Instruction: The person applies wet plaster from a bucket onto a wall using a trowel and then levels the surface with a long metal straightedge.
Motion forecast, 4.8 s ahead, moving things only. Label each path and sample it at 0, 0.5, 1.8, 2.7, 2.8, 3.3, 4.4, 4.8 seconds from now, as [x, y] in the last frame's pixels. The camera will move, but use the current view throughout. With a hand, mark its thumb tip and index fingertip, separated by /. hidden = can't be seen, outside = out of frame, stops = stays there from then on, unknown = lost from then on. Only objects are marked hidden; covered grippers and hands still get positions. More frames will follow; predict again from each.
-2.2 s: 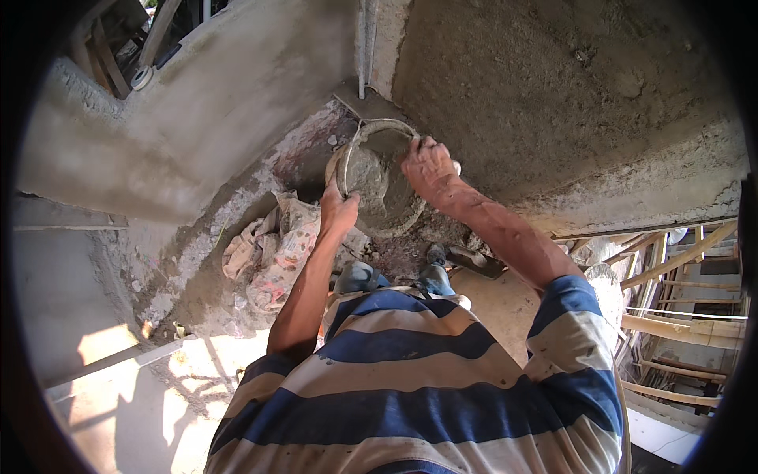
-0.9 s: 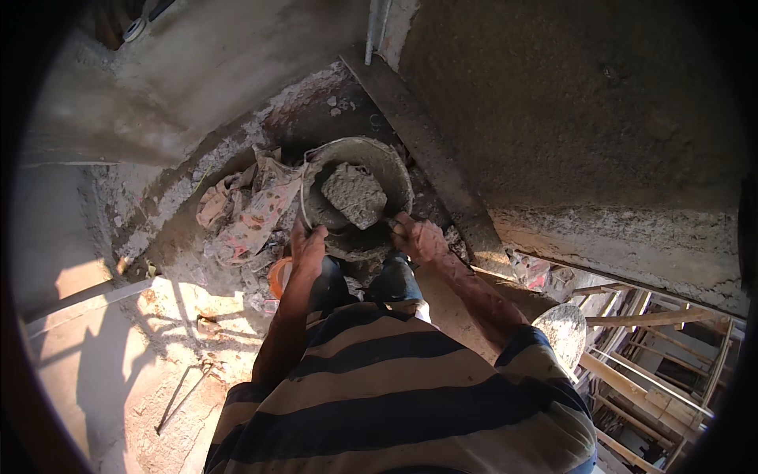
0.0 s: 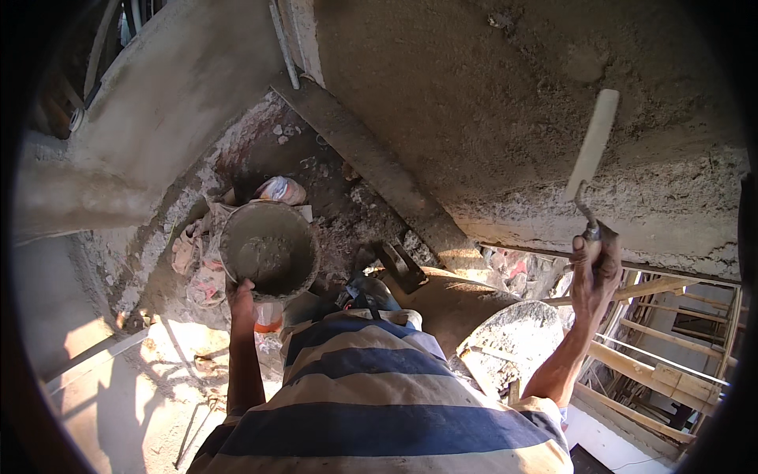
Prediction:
plaster-coated bucket: [269, 249] [354, 191] [207, 279] [328, 197] [322, 199] [296, 182] [228, 290] [253, 234]
wooden-handled trowel: [591, 152] [379, 177] [343, 163] [348, 189] [344, 190] [269, 199] [336, 203] [354, 204]
left hand: [248, 282]/[238, 269] [328, 205]/[316, 172] [203, 317]/[190, 300] [291, 220]/[287, 185] [285, 219]/[282, 184] [249, 209]/[251, 177] [236, 320]/[229, 312] [247, 271]/[236, 261]
right hand: [569, 237]/[577, 227] [401, 198]/[404, 193] [427, 229]/[413, 221] [369, 222]/[375, 219] [364, 226]/[370, 223] [297, 232]/[301, 225] unknown

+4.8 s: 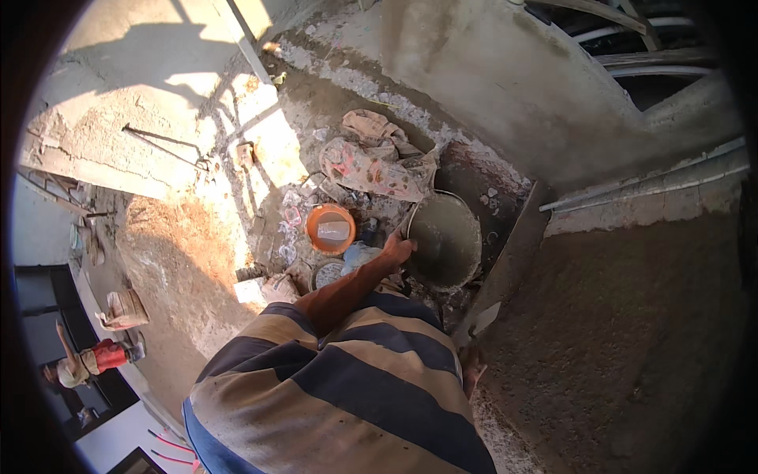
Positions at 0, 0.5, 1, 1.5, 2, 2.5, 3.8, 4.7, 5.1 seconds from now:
plaster-coated bucket: [442, 241] [343, 231] [307, 246] [70, 275] [129, 321] [149, 334] stops
wooden-handled trowel: [483, 320] [455, 282] [438, 270] [404, 254] [372, 240] [344, 227] hidden hidden hidden
left hand: [406, 244]/[409, 227] [326, 252]/[321, 241] [299, 266]/[295, 265] [59, 338]/[63, 335] [318, 298]/[324, 298] [340, 312]/[345, 313] [375, 240]/[368, 246] [481, 266]/[476, 265] [597, 176]/[593, 166]
right hand: [474, 346]/[471, 346] [466, 309]/[469, 304] [436, 258]/[433, 257] [472, 288]/[471, 290] [443, 282]/[442, 281] [361, 234]/[359, 230] [398, 348]/[394, 343] [458, 375]/[454, 370] [479, 358]/[475, 356]

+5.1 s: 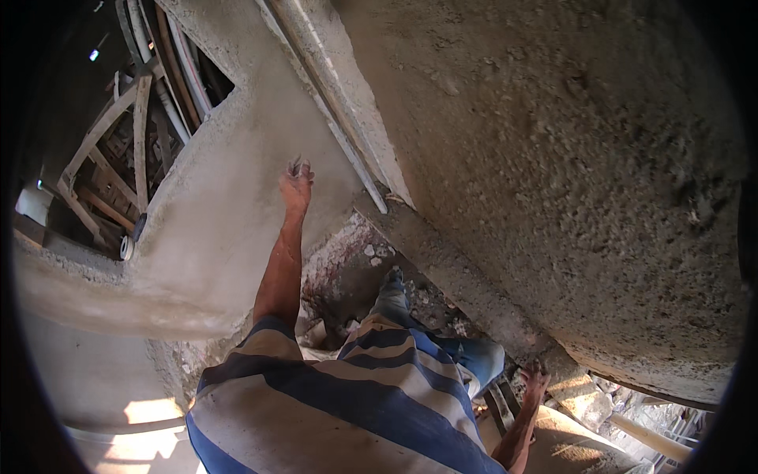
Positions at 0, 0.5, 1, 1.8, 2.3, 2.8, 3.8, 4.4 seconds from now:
long metal straightedge: [322, 107] [322, 107] [284, 8] [252, 76] [315, 119] [354, 148] [460, 277] [500, 303]
left hand: [302, 169]/[294, 166] [329, 102]/[308, 97] [318, 105]/[314, 93] [255, 79]/[274, 72] unknown
right hand: [535, 361]/[533, 360] [434, 274]/[433, 272] [439, 257]/[436, 258] [427, 279]/[426, 279] [383, 231]/[376, 229] [411, 249]/[412, 238] [531, 354]/[529, 350] [550, 351]/[547, 348]

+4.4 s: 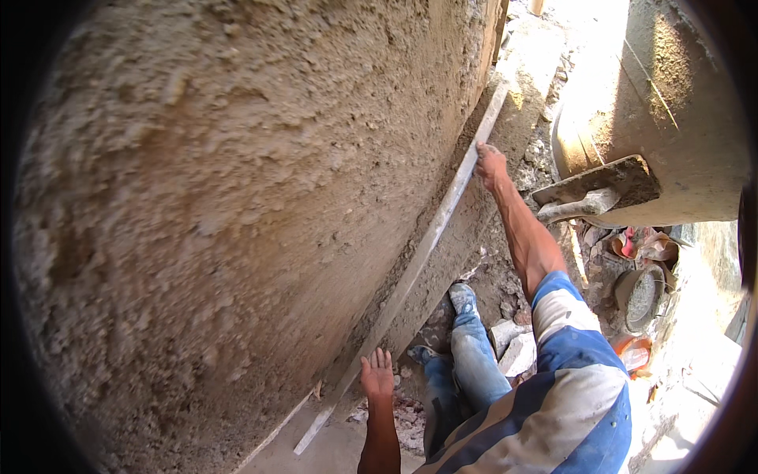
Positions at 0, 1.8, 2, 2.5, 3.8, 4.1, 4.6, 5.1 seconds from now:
long metal straightedge: [415, 263] [395, 268] [395, 267] [394, 268] [391, 268] [386, 277] [360, 304] [344, 338]
left hand: [357, 361]/[368, 352] [342, 355]/[351, 346] [341, 360]/[350, 349] [339, 360]/[347, 349] [326, 372]/[336, 359] [325, 374]/[335, 361] [325, 378]/[332, 365] [327, 364]/[337, 353]
right hand: [476, 144]/[472, 149] [444, 173]/[445, 170] [441, 174]/[441, 173] [443, 165]/[442, 162] [447, 154]/[448, 152] [452, 147]/[452, 148] [444, 140]/[443, 142] [458, 143]/[456, 124]

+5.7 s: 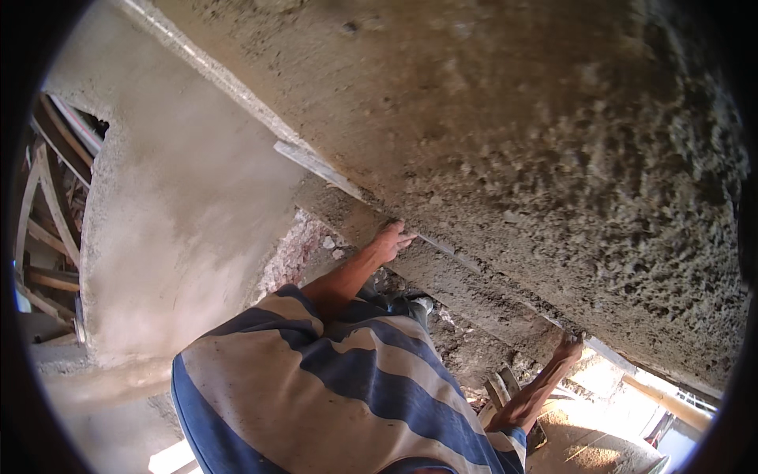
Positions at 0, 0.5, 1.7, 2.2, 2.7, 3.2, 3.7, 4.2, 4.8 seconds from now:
long metal straightedge: [464, 261] [511, 281] [559, 306] [588, 313] [612, 320] [473, 286] [466, 270] [474, 261] [520, 273]
left hand: [404, 219]/[403, 220] [390, 202]/[396, 204] [386, 197]/[399, 193] [380, 192]/[395, 184] [371, 169]/[396, 161] [393, 220]/[386, 230] [367, 196]/[371, 202] [365, 190]/[366, 190] [357, 169]/[363, 168]
right hand: [585, 333]/[580, 330] [588, 329]/[583, 327] [648, 360]/[641, 358] [676, 379]/[665, 374] unknown

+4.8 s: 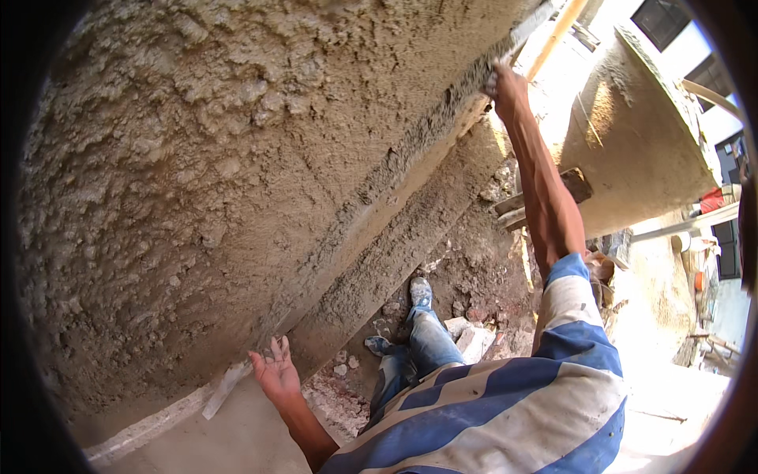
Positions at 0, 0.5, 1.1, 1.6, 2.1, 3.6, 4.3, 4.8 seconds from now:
long metal straightedge: [367, 207] [240, 165] [384, 260] [324, 268] [314, 265] [219, 278] [227, 8] hidden
left hand: [248, 352]/[253, 342] [173, 401]/[175, 364] [283, 366]/[292, 360] [244, 368]/[253, 362] [222, 369]/[233, 365] [135, 424]/[135, 418] [83, 425]/[81, 406] unknown

